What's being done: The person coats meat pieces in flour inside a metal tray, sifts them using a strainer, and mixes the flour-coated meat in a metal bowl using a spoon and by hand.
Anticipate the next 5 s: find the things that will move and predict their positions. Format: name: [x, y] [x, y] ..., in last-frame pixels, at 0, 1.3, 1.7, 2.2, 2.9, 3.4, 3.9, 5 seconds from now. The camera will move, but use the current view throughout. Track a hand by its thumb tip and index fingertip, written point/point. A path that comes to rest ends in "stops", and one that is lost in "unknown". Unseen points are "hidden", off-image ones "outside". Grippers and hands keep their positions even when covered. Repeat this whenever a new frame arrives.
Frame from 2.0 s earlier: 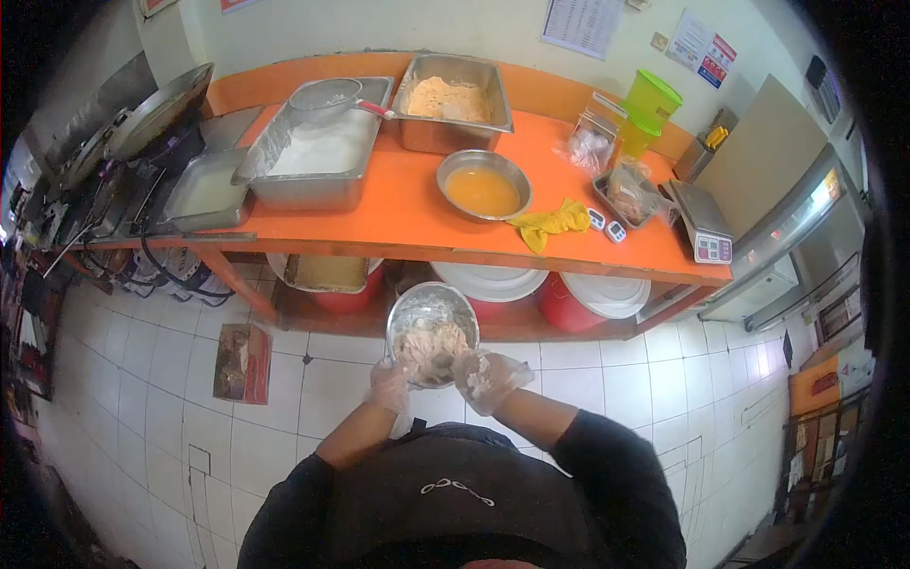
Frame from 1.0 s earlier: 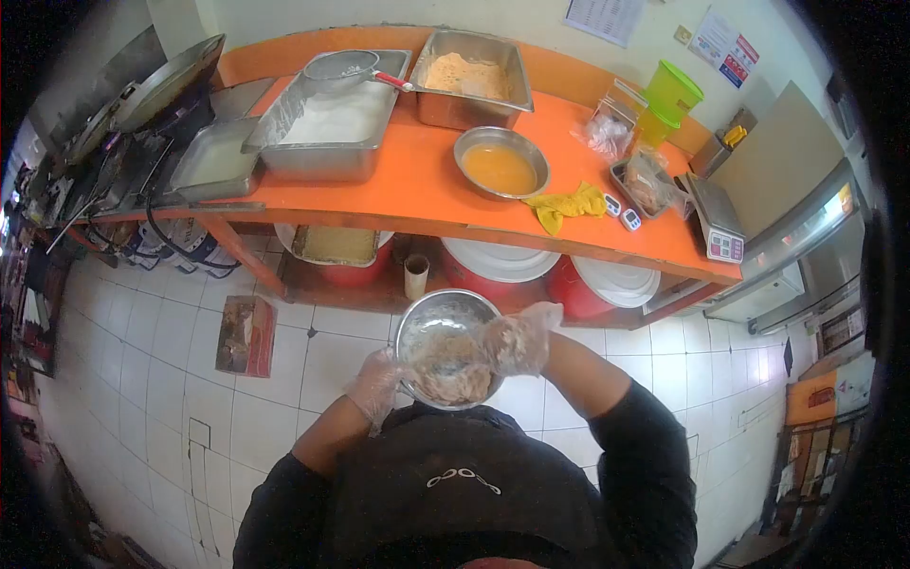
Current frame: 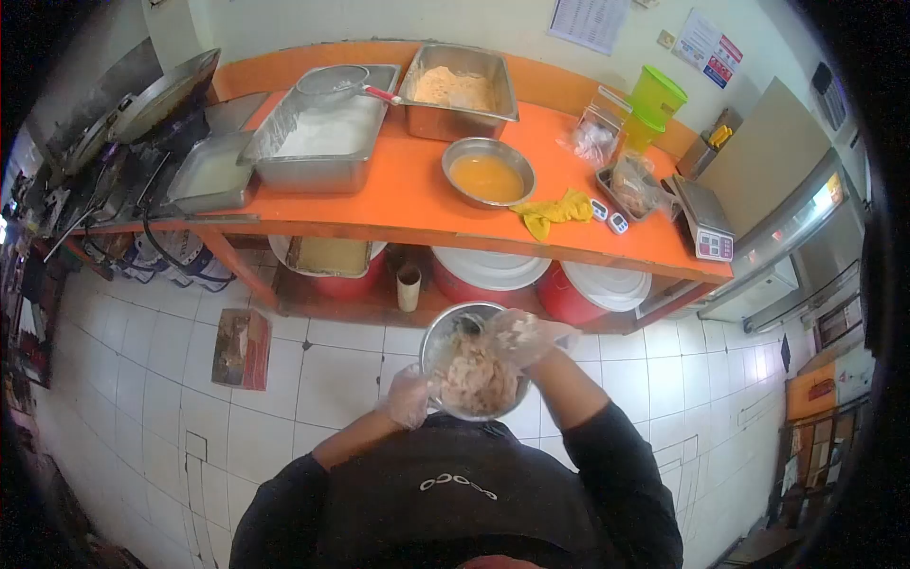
steel mixing bowl: [475, 361] [484, 369] [472, 378] [467, 367] [468, 370] [465, 376] [463, 376] [473, 375]
metal spoon: [481, 327] hidden [504, 412] [472, 377] [481, 384] [478, 394] [475, 405] [506, 369]
batch of battered meat pieces: [475, 377] [480, 379] [469, 389] [463, 346] [467, 355] [460, 362] [456, 371] [465, 376]
left hand: [440, 383]/[444, 374] [451, 380]/[455, 379] [441, 384]/[454, 377] [430, 388]/[436, 381] [424, 396]/[436, 390] [423, 399]/[434, 395] [418, 399]/[428, 397] [428, 402]/[434, 395]
right hand: [489, 344]/[492, 349] [530, 388]/[527, 382] [521, 412]/[506, 416] [482, 392]/[470, 384] [482, 393]/[479, 387] [459, 405]/[466, 390] [445, 397]/[441, 372] [501, 376]/[499, 374]

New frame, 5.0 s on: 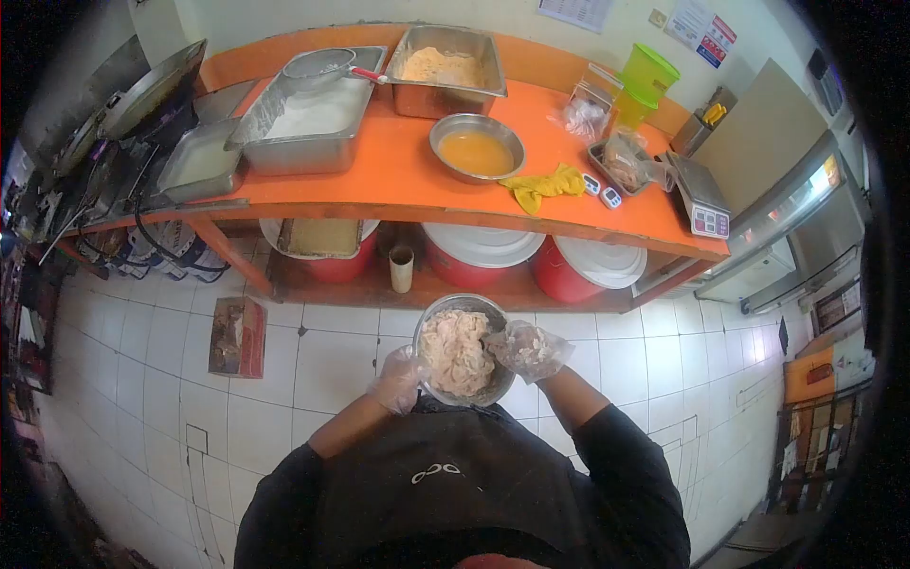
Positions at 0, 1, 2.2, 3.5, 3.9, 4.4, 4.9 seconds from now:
steel mixing bowl: [465, 350] [462, 326] [463, 335] [319, 307] [265, 303] [197, 252] [168, 228]
metal spoon: [499, 343] hidden [474, 337] [364, 323] [253, 261] [200, 142] [191, 154]
batch of battered meat pieces: [456, 351] [459, 333] [454, 334] [317, 307] [266, 307] [198, 253] [169, 229]
left hand: [420, 379]/[426, 372] [425, 353]/[436, 347] [416, 366]/[425, 363] [302, 348]/[304, 340] [255, 350]/[253, 339] [193, 294]/[190, 285] [166, 263]/[166, 254]
right hand: [493, 350]/[492, 349] [504, 361]/[489, 348] [497, 351]/[498, 343] [369, 318]/[369, 317] [270, 260]/[274, 254] [211, 146]/[211, 148] [204, 141]/[199, 148]

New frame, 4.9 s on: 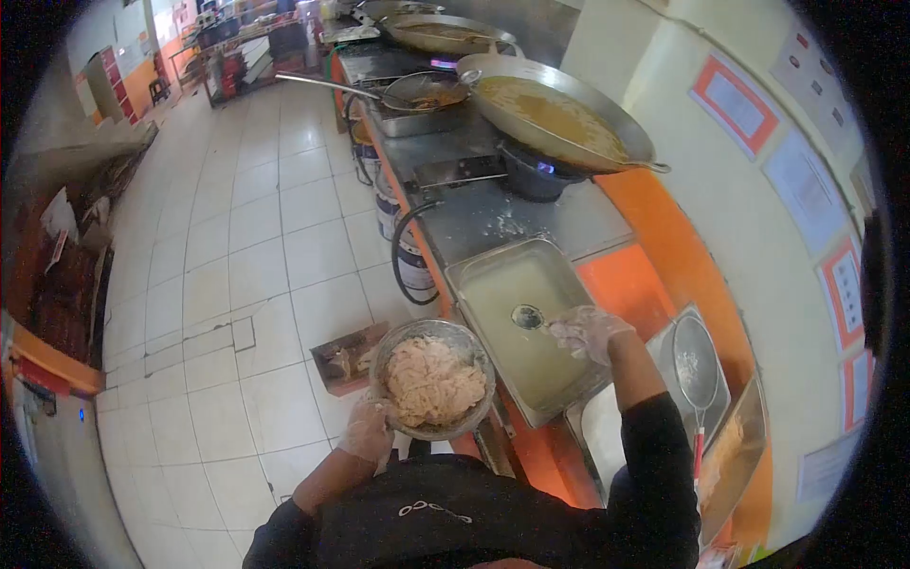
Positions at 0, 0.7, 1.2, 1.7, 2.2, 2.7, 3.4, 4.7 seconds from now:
steel mixing bowl: [432, 378] [411, 437] outside outside outside outside outside outside
metal spoon: [543, 323] [407, 454] outside outside outside outside outside outside
batch of battered meat pieces: [432, 381] [410, 443] outside outside outside outside outside outside
left hand: [389, 417]/[400, 407] [372, 472]/[381, 459] outside outside outside outside outside outside
right hand: [570, 344]/[555, 327] [416, 490]/[423, 481] outside outside outside outside outside outside

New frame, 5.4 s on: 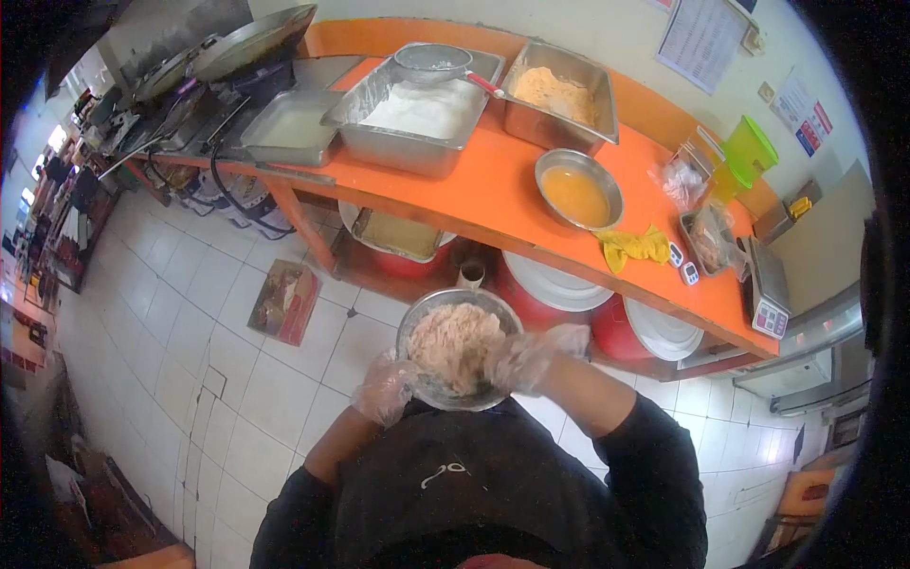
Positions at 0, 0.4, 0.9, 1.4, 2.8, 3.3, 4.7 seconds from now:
steel mixing bowl: [459, 349] [461, 348] [469, 347] [470, 347] [457, 346] [443, 344] [482, 352]
metal spoon: [481, 366] [471, 363] [495, 338] [519, 311] [457, 365] [468, 337] [499, 390]
batch of battered meat pieces: [454, 343] [453, 343] [464, 347] [467, 347] [455, 356] [435, 353] [478, 373]
left hand: [414, 385]/[420, 373] [415, 378]/[419, 362] [422, 360]/[426, 350] [425, 368]/[434, 362] [409, 365]/[415, 354] [394, 368]/[400, 353] [438, 366]/[443, 355]
right hand: [451, 364]/[437, 346] [476, 362]/[469, 354] [484, 328]/[484, 329] [528, 333]/[524, 337] [464, 372]/[466, 359] [461, 346]/[446, 344] [525, 361]/[507, 367]

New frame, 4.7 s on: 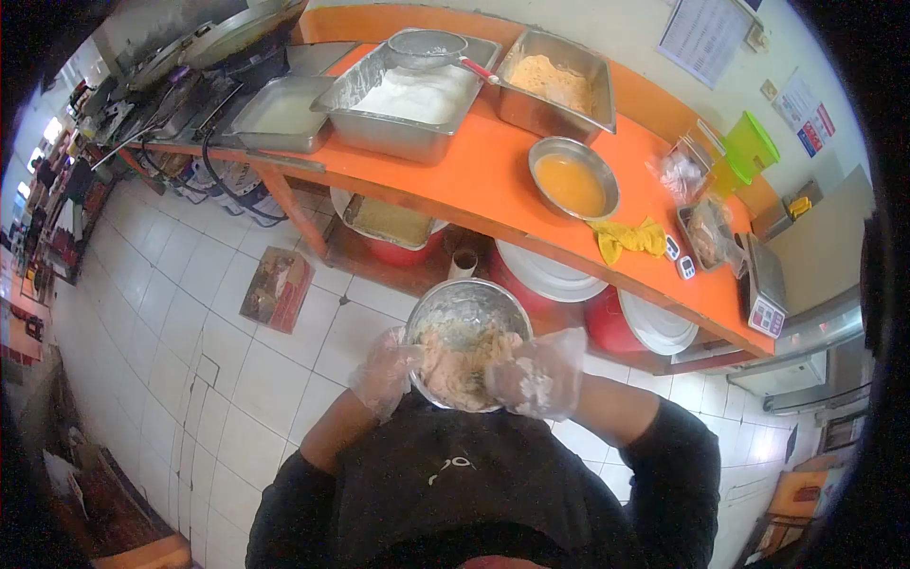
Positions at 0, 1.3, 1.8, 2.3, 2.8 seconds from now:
steel mixing bowl: [468, 344] [338, 195] [382, 17] stops
metal spoon: [485, 384] [400, 194] [385, 27] [412, 40] [392, 57]
batch of battered meat pieces: [464, 366] [335, 212] [374, 14] [380, 45] [377, 50]
left hand: [422, 358]/[428, 346] [288, 209]/[297, 192] [360, 21]/outside [357, 27]/outside [353, 18]/outside
right hand: [512, 355]/[493, 360] [426, 222]/[425, 208] outside [423, 49]/[425, 50] [393, 33]/[390, 43]

